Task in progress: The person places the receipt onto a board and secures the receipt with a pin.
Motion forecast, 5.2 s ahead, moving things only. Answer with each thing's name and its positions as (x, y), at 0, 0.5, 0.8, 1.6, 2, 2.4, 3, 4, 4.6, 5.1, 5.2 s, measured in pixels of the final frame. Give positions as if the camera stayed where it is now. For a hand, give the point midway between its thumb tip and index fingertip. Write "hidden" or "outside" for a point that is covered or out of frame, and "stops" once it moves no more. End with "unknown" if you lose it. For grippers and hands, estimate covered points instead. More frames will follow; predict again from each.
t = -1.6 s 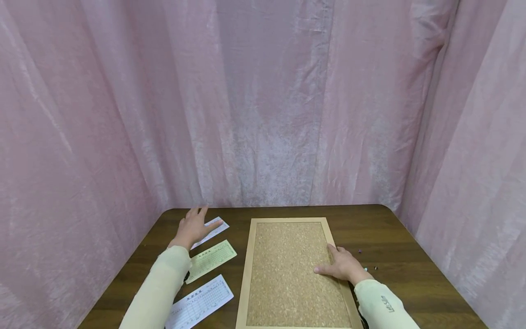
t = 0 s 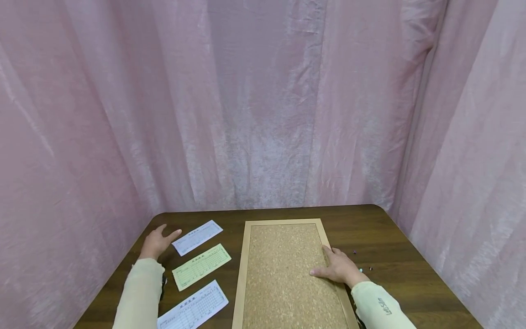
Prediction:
left hand: (171, 227) (172, 233) (171, 236) (172, 240) (173, 241) (173, 242) (174, 243) (176, 246) (174, 239) (173, 232) (173, 231)

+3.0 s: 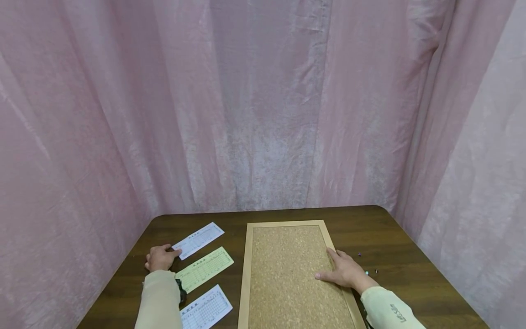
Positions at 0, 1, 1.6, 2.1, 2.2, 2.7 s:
white paper receipt: (198, 240) (197, 240) (198, 239) (197, 231) (196, 231) (200, 227)
left hand: (174, 247) (176, 250) (174, 242) (173, 235) (173, 234) (177, 229)

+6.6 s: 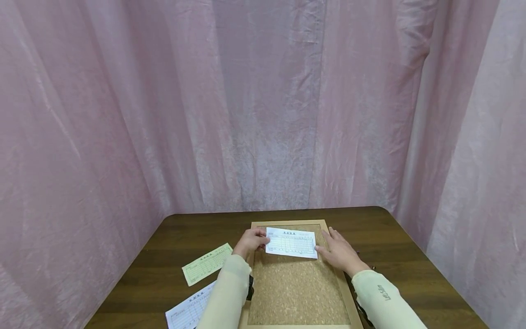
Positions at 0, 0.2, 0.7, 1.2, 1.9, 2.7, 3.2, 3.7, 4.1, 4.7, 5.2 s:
left hand: (267, 239) (267, 241) (267, 243) (267, 244) (266, 242) (265, 236) (270, 241) (269, 246) stops
right hand: (316, 237) (313, 238) (306, 247) (301, 255) stops

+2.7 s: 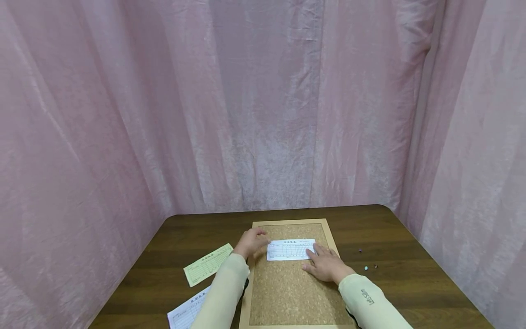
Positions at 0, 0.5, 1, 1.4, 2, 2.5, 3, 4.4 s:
left hand: (266, 236) (271, 242) (270, 246) stops

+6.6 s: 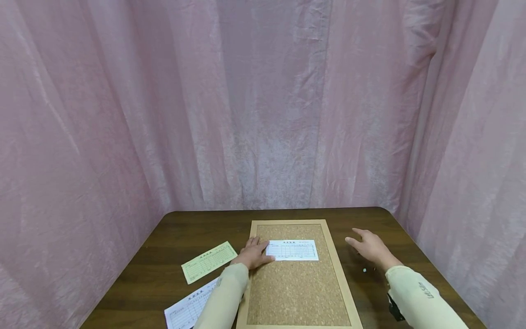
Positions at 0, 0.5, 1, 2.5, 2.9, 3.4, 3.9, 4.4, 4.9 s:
right hand: (345, 233) (352, 232) (358, 238) (359, 244) (359, 249) stops

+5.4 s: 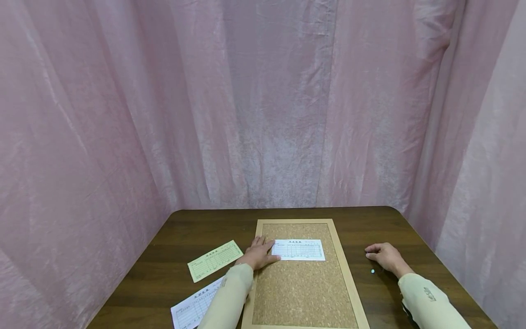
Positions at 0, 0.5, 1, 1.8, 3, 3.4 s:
small purple pushpin: (367, 253) (367, 253) (367, 252) (368, 249) (363, 243) (358, 239)
right hand: (363, 252) (363, 253) (364, 251) (366, 248) (361, 243) (356, 238)

